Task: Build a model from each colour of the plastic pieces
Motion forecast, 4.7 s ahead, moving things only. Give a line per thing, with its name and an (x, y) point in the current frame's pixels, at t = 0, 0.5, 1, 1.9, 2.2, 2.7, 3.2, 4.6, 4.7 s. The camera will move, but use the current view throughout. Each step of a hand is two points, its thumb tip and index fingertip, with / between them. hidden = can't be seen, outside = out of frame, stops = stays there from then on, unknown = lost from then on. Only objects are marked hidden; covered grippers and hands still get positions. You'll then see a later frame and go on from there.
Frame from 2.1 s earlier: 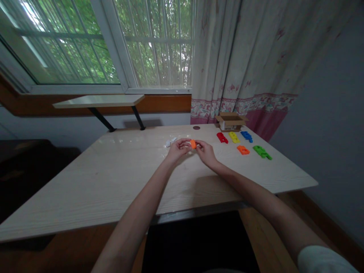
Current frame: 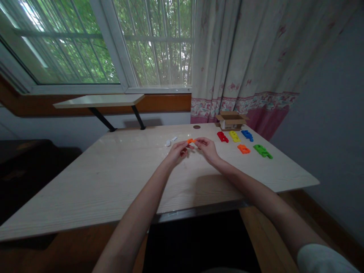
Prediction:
small orange plastic piece: (191, 141) (190, 141) (189, 142) (190, 143) (191, 142) (188, 141) (226, 139) (250, 157) (250, 157)
left hand: (190, 143)/(193, 143) (192, 145)/(191, 139) (193, 147)/(187, 142) (189, 143)/(190, 145) (189, 143)/(187, 143) (189, 145)/(185, 144) (170, 139)/(170, 141) (168, 139)/(168, 141) (165, 139)/(165, 141)
right hand: (194, 142)/(195, 141) (194, 143)/(194, 139) (192, 146)/(192, 142) (191, 147)/(191, 142) (191, 147)/(192, 143) (192, 146)/(192, 145) (231, 142)/(234, 143) (241, 150)/(248, 152) (235, 149)/(240, 150)

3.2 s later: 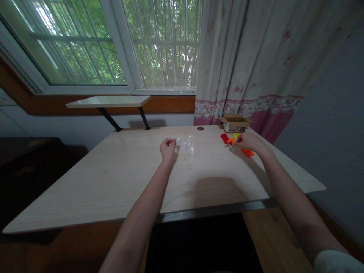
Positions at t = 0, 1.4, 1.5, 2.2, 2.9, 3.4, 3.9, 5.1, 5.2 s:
small orange plastic piece: (230, 141) (255, 160) stops
small white plastic piece: hidden hidden hidden hidden (174, 145) (172, 147) (189, 149) (198, 144) (198, 144)
left hand: (175, 140)/(175, 142) (173, 139)/(173, 141) (170, 140)/(170, 142) (178, 147)/(179, 139) (176, 145)/(177, 145) (175, 148)/(172, 148) (193, 153)/(193, 150) (198, 147)/(196, 143) (198, 147)/(196, 143)
right hand: (235, 144)/(238, 145) (245, 153)/(252, 155) (239, 151)/(244, 153) (205, 154)/(203, 154) (206, 153)/(205, 155) (197, 155)/(196, 157) (200, 147)/(199, 145) (197, 151)/(200, 141) (197, 151)/(201, 141)

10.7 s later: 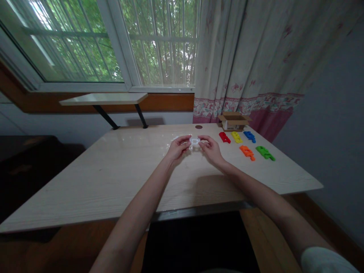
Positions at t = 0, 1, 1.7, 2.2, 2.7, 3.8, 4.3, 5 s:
small white plastic piece: (195, 141) (194, 143) (199, 144) (229, 149) stops
left hand: (193, 143)/(191, 138) (193, 143)/(193, 143) (196, 146)/(194, 144) (188, 144)/(188, 143) (187, 144)/(187, 143) (179, 142)/(180, 142) (177, 144)/(177, 137) (176, 144)/(172, 142)
right hand: (199, 143)/(198, 138) (198, 142)/(198, 141) (203, 142)/(203, 142) (228, 147)/(233, 148) (232, 149)/(231, 148) (229, 145)/(228, 146) (201, 149)/(200, 150) (192, 156)/(191, 157)

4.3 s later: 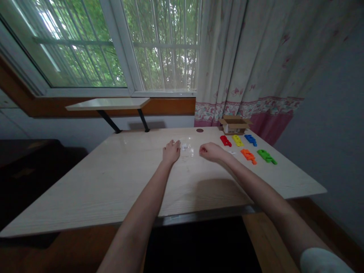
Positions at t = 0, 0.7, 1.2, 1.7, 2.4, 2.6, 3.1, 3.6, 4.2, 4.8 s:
small white plastic piece: hidden (176, 145) (179, 144) (194, 147) (198, 145) stops
left hand: (179, 148)/(179, 141) (178, 147)/(174, 146) (179, 147)/(178, 144) (193, 151)/(193, 145) (196, 148)/(195, 143) (195, 148)/(194, 143) (195, 146)/(193, 143) (193, 144)/(193, 144) (195, 148)/(194, 143) (196, 148)/(193, 143)
right hand: (202, 152)/(202, 153) (194, 160)/(192, 161) (194, 157)/(193, 158) (197, 149)/(196, 148) (200, 147)/(197, 148) (200, 147)/(198, 148) (201, 146)/(200, 148) (199, 148)/(198, 146) (200, 147)/(198, 142) (198, 148)/(198, 143)

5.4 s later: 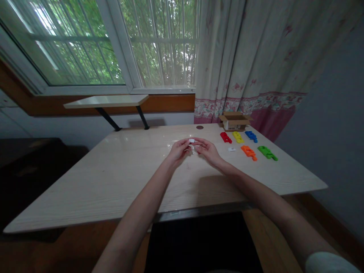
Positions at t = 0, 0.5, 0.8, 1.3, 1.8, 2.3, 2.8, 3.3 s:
small white plastic piece: (192, 140) (194, 141) (195, 142) (198, 141) (195, 141) (194, 143) (206, 142) (234, 154)
left hand: (192, 142)/(194, 140) (192, 143)/(193, 140) (193, 144)/(192, 140) (195, 146)/(196, 140) (194, 144)/(192, 142) (194, 144)/(192, 143) (190, 144)/(189, 141) (183, 144)/(183, 143)
right hand: (195, 148)/(193, 139) (195, 147)/(195, 140) (197, 144)/(197, 140) (200, 143)/(197, 142) (198, 143)/(197, 143) (198, 145)/(196, 142) (208, 144)/(206, 143) (238, 154)/(235, 153)

